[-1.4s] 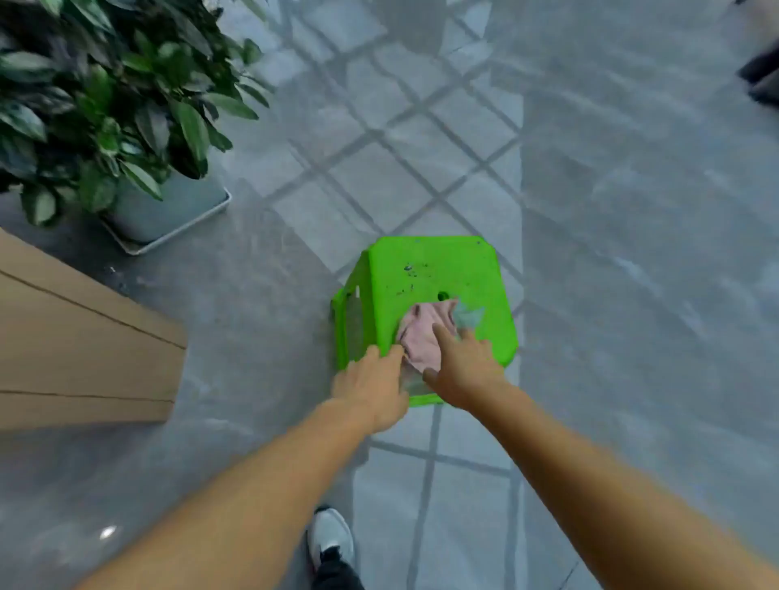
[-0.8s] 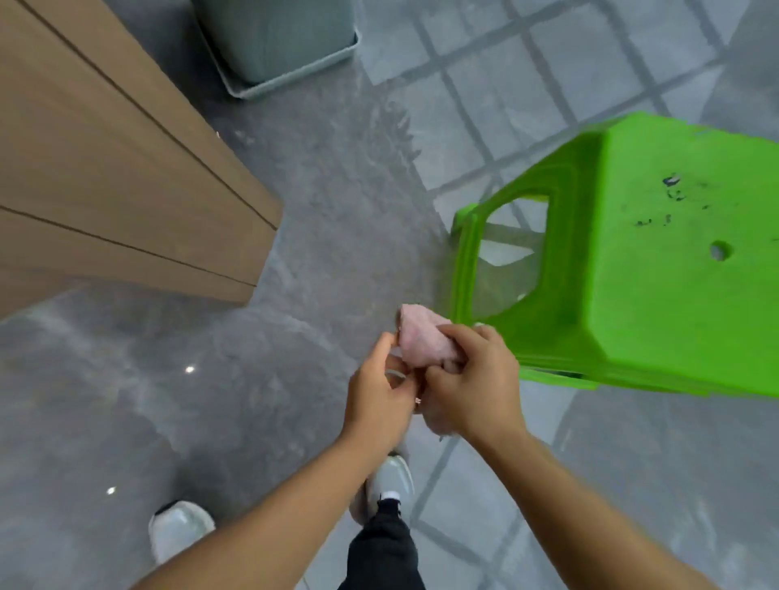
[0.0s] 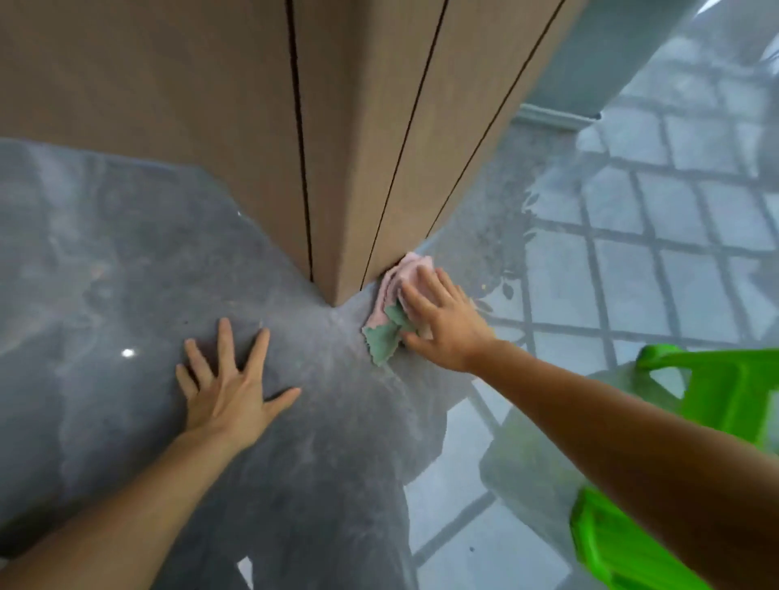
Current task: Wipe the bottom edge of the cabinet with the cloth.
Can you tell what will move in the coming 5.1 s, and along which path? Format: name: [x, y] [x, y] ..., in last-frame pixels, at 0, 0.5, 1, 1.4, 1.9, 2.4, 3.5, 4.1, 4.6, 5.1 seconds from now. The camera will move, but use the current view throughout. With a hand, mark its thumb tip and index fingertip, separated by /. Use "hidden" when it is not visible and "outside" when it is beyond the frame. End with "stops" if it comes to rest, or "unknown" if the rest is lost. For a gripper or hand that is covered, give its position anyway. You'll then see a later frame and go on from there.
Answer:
pink and green cloth: [397, 304] [371, 309] [395, 289] [382, 304] [391, 289] [451, 243] [179, 214] [207, 238] [288, 331] [218, 254]
left hand: [306, 386]/[262, 332] [312, 414]/[241, 334] [318, 411]/[249, 337] [320, 412]/[249, 335] [321, 413]/[251, 333] [319, 414]/[248, 333] [286, 406]/[183, 346] [288, 404]/[185, 344] [284, 401]/[183, 343] [106, 304]/[36, 291]
right hand: [402, 332]/[405, 281] [372, 341]/[369, 303] [383, 324]/[385, 285] [349, 355]/[356, 300] [332, 351]/[367, 286] [427, 282]/[437, 237] [160, 261]/[162, 215] [191, 291]/[189, 238] [279, 400]/[277, 330] [199, 310]/[200, 247]

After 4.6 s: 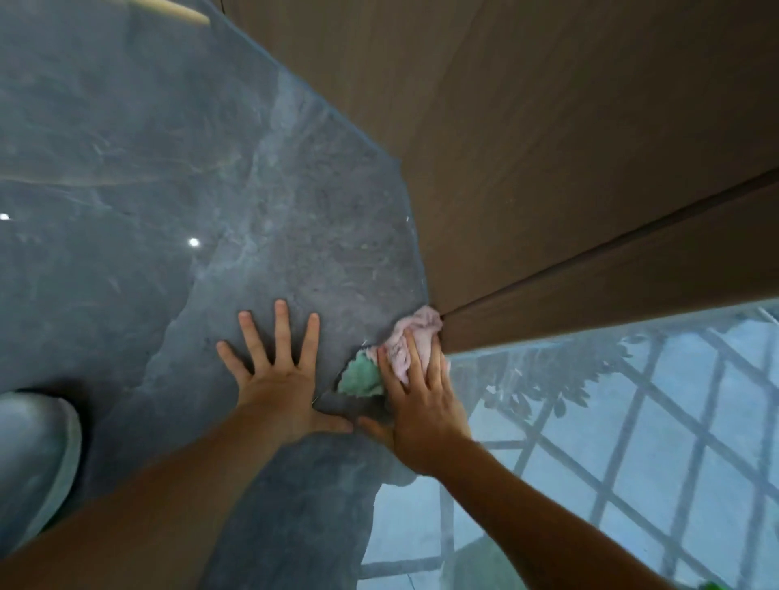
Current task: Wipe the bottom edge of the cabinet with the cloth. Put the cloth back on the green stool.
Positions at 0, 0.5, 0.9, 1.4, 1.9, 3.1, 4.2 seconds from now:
pink and green cloth: [397, 353] [376, 246] [356, 157] [311, 110] [168, 8] [422, 382] hidden
left hand: [366, 422]/[306, 308] [267, 235]/[218, 189] [255, 207]/[201, 168] [229, 201]/[207, 175] [229, 208]/[196, 177] [396, 360]/[356, 333] unknown
right hand: [356, 414]/[385, 344] [332, 285]/[362, 230] [293, 169]/[346, 141] [226, 52]/[308, 89] [127, 40]/[147, 9] [400, 430]/[398, 379] unknown

